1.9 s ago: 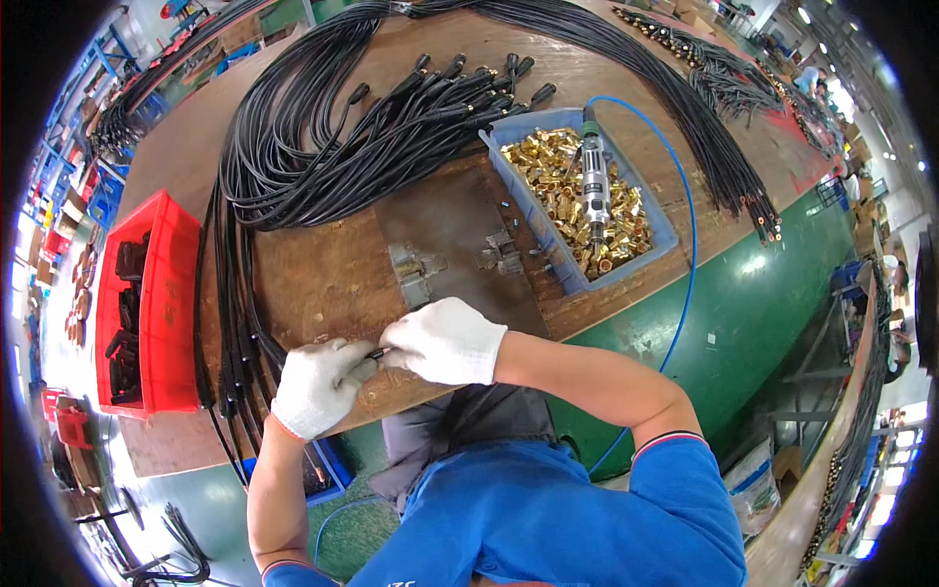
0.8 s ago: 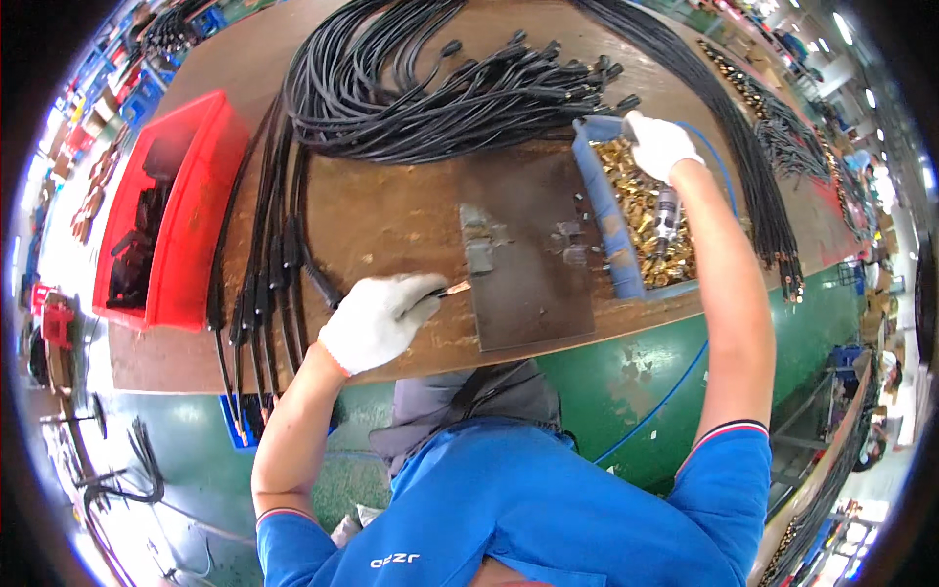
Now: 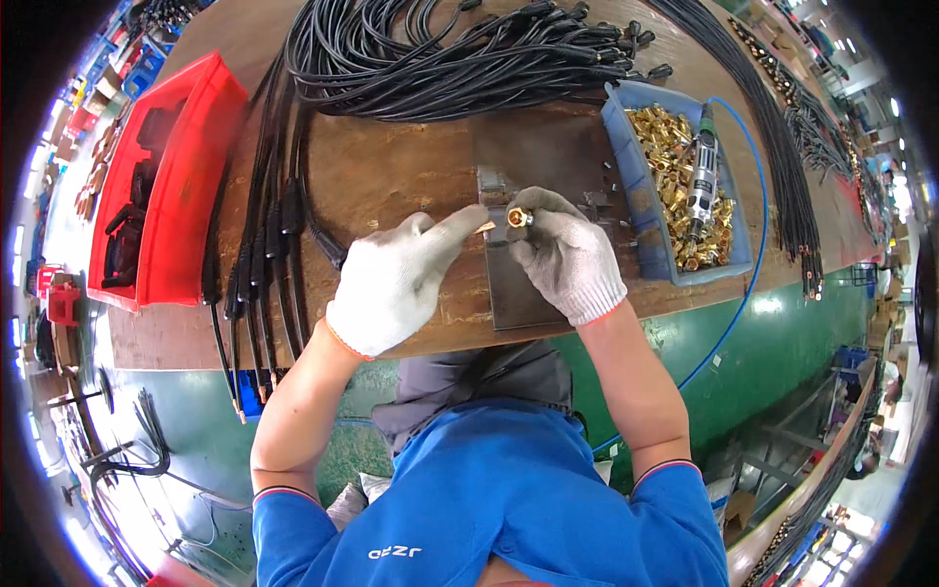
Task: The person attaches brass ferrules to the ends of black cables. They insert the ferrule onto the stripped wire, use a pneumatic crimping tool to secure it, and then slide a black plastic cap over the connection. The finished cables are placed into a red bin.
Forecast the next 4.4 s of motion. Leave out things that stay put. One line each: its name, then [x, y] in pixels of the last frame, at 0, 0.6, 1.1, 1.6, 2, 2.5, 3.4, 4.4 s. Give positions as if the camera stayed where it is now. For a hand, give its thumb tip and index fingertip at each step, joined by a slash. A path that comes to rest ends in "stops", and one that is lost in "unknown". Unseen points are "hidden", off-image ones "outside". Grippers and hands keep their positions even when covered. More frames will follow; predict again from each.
pneumatic screwdriver with blue hose: [704, 173] [704, 173] [704, 173] [704, 173] [704, 173] [704, 173] [760, 161] [556, 111]
brass ferrule: [518, 217] [507, 220] [508, 227] [501, 236] [489, 223] [491, 198] [508, 201] [502, 202]
left hand: [438, 255]/[476, 210] [440, 252]/[478, 207] [437, 266]/[484, 216] [458, 262]/[472, 230] [464, 241]/[467, 222] [469, 212]/[474, 197] stops
right hand: [544, 212]/[522, 198] [529, 212]/[507, 202] [533, 218]/[512, 211] [516, 227]/[501, 221] [500, 221]/[493, 215] [506, 197]/[505, 185] [764, 165]/[759, 148] [534, 118]/[536, 82]

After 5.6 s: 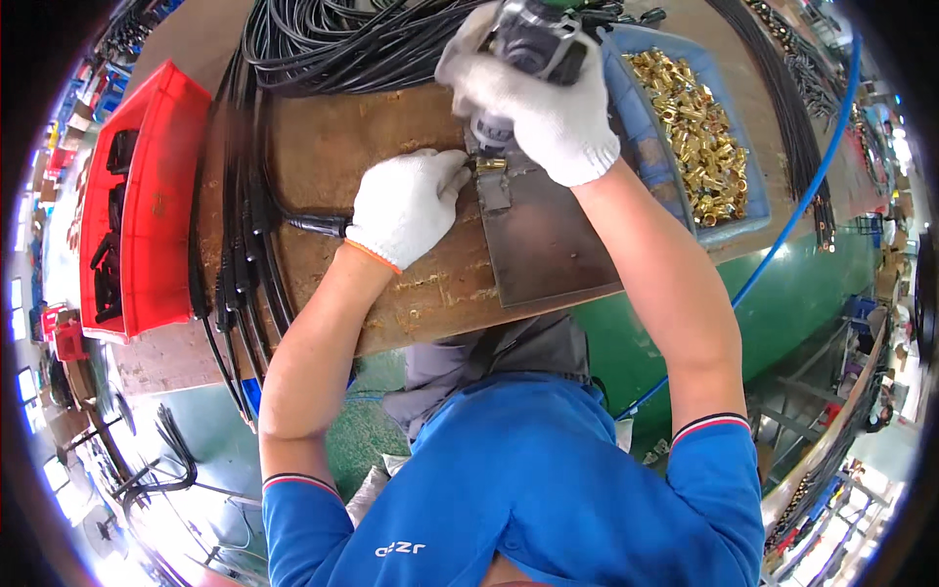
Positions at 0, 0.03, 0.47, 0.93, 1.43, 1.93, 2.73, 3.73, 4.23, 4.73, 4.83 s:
pneumatic screwdriver with blue hose: [525, 59] [537, 56] [727, 91] [711, 81] [715, 121] stops
black cable with stripped end: [268, 183] [266, 184] [275, 190] [275, 189] [280, 178] [277, 145] [305, 168] [288, 181] [282, 157] [308, 54] [338, 42]
brass ferrule: [491, 164] [489, 163] [498, 177] [499, 193] [505, 197] [528, 106] [468, 220] [493, 219] [489, 153] [486, 96] hidden
black plastic cap: [318, 225] [317, 225] [310, 223] [315, 230] [324, 224] [348, 190] [421, 228] [464, 218] hidden hidden hidden
left hand: [458, 176]/[459, 162] [458, 175]/[458, 161] [470, 190]/[475, 167] [462, 207]/[465, 184] [472, 221]/[463, 212] [350, 220]/[342, 160] [440, 254]/[433, 205] [458, 245]/[459, 195] [485, 184]/[495, 105] outside/[474, 19] outside/[497, 47]
right hand: [461, 73]/[463, 56] [463, 62]/[466, 48] [713, 41]/[715, 57] [680, 65]/[694, 59] [516, 186]/[497, 189] [543, 88]/[515, 99] [489, 233]/[481, 205] [501, 221]/[498, 206] [487, 137]/[476, 142] [536, 43]/[505, 58] [548, 25]/[516, 36]

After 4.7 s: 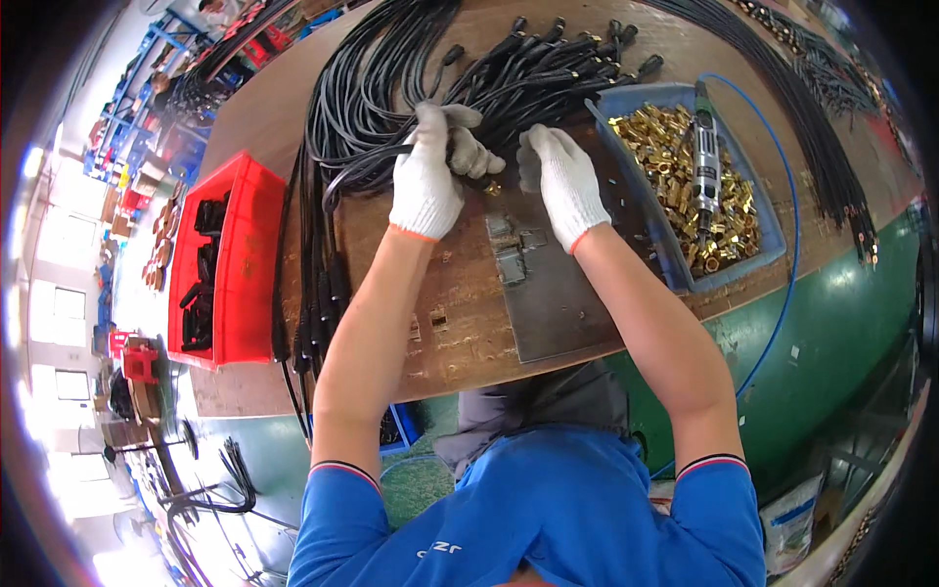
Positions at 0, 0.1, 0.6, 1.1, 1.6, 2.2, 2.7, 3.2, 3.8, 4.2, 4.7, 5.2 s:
black cable with stripped end: [352, 167] [375, 153] [411, 149] [391, 219] [364, 290] [354, 283] hidden hidden hidden hidden hidden hidden
brass ferrule: [493, 188] hidden hidden hidden [475, 307] [490, 280] hidden hidden hidden hidden hidden hidden
black plastic cap: hidden hidden hidden hidden [459, 300] [461, 281] hidden hidden hidden hidden hidden hidden
black cable with stripped end: hidden hidden hidden hidden [328, 234] [328, 234] [336, 229] [343, 222] [328, 223] [330, 225] [329, 231] [336, 222]
black plastic cap: hidden hidden hidden hidden [338, 278] [338, 278] [338, 278] [364, 263] [353, 263] [348, 270] [347, 274] [354, 271]
left hand: [418, 99]/[474, 121] [470, 104]/[501, 140] [518, 151]/[529, 160] [473, 166]/[470, 157] [404, 252]/[467, 240] [386, 276]/[469, 249] [364, 366]/[348, 364] [423, 344]/[418, 355] [479, 338]/[491, 310] [473, 336]/[480, 319] [469, 305]/[471, 294] [469, 290]/[482, 268]
right hand: [534, 129]/[516, 146] [538, 111]/[521, 124] [498, 142]/[478, 155] [512, 138]/[507, 136] [460, 334]/[454, 281] [463, 292]/[465, 244] [477, 347]/[470, 327] [467, 402]/[472, 366] [500, 339]/[518, 330] [500, 338]/[517, 330] [643, 97]/[659, 88] [645, 90]/[651, 78]

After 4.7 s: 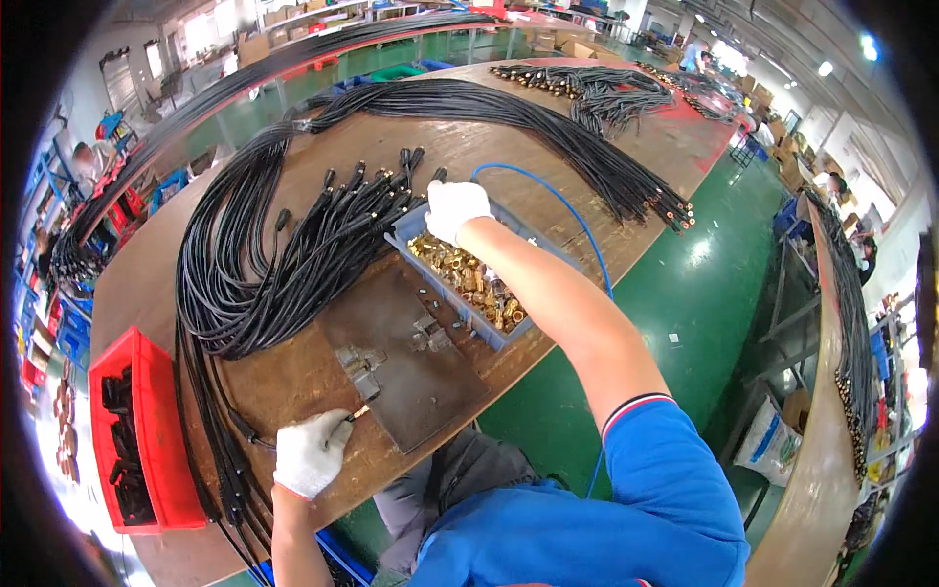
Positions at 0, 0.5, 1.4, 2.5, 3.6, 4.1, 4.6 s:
left hand: [345, 427]/[344, 418] [340, 415]/[344, 395] [336, 411]/[337, 377] [351, 407]/[349, 390] [349, 384]/[347, 375] stops
right hand: [429, 212]/[441, 198] [429, 205]/[432, 193] [374, 361]/[360, 357] [368, 378]/[361, 376] [369, 364]/[362, 358] [368, 363]/[362, 357] [379, 340]/[374, 329]

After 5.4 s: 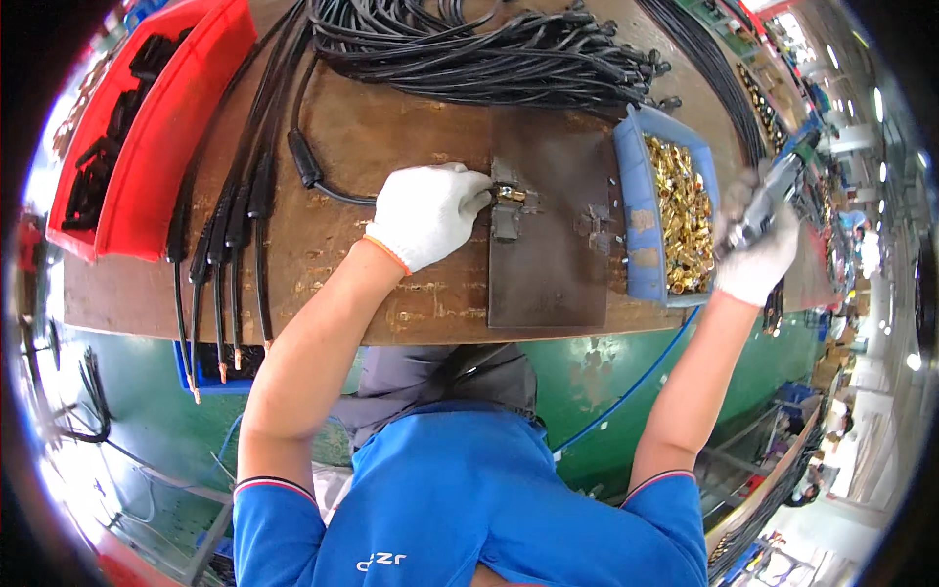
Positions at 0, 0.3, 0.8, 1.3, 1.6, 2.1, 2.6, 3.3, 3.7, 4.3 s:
pneumatic screwdriver with blue hose: [766, 203] [666, 146] [636, 129] [603, 126] [597, 127] [697, 140] [698, 209] [705, 214] stops
black cable with stripped end: [299, 100] [302, 95] [304, 96] [305, 97] [303, 99] [303, 96] [330, 89] [319, 89] [330, 94] [365, 78]
brass ferrule: [511, 194] [504, 193] [508, 197] [507, 198] [505, 198] [503, 192] [508, 195] [512, 200] [558, 176] [567, 178]
black plastic cap: [305, 158] [302, 157] [304, 157] [305, 156] [304, 157] [303, 157] [328, 154] [323, 155] [358, 159] [411, 167]
left hand: [485, 195]/[483, 186] [476, 196]/[477, 184] [479, 197]/[481, 189] [479, 195]/[482, 185] [476, 197]/[478, 187] [477, 191]/[475, 180] [484, 198]/[488, 182] [491, 214]/[489, 196] [455, 193]/[459, 141] [407, 197]/[427, 147]
right hand: [787, 191]/[763, 173] [706, 96]/[686, 80] [577, 124]/[588, 87] [514, 134]/[522, 112] [510, 135]/[520, 115] [673, 75]/[659, 63] [690, 171]/[693, 184] [523, 199]/[504, 193] [572, 165]/[552, 163] [573, 192]/[558, 164]

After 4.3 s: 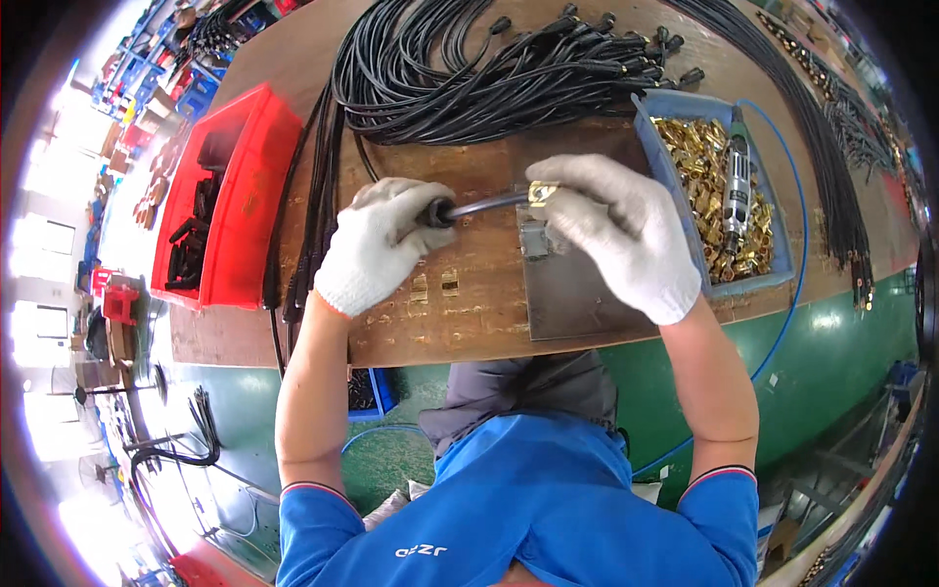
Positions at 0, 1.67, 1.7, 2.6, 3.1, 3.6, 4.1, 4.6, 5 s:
black cable with stripped end: [364, 158] [368, 189] [369, 188] [427, 98] [425, 117] [367, 207] [364, 223] hidden hidden
brass ferrule: [541, 192] [523, 248] [525, 243] hidden hidden [534, 247] [510, 284] hidden hidden
black plastic cap: [434, 213] [503, 250] [507, 244] hidden hidden [497, 238] [486, 274] hidden hidden
black cable with cap and stripped end: hidden hidden hidden hidden hidden [329, 247] [329, 247] [329, 247] [357, 230]
left hand: [437, 238]/[443, 194] [473, 267]/[500, 218] [474, 264]/[502, 212] [543, 84]/[552, 125] [539, 130]/[555, 137] [421, 182]/[490, 191] [424, 220]/[495, 216] [384, 310]/[366, 299] [386, 299]/[369, 270]
right hand: [546, 204]/[535, 181] [533, 255]/[531, 233] [533, 249]/[532, 228] [568, 92]/[540, 102] [534, 115]/[515, 129] [500, 288]/[511, 207] [475, 299]/[475, 261] [539, 222]/[529, 210] [469, 312]/[468, 293]

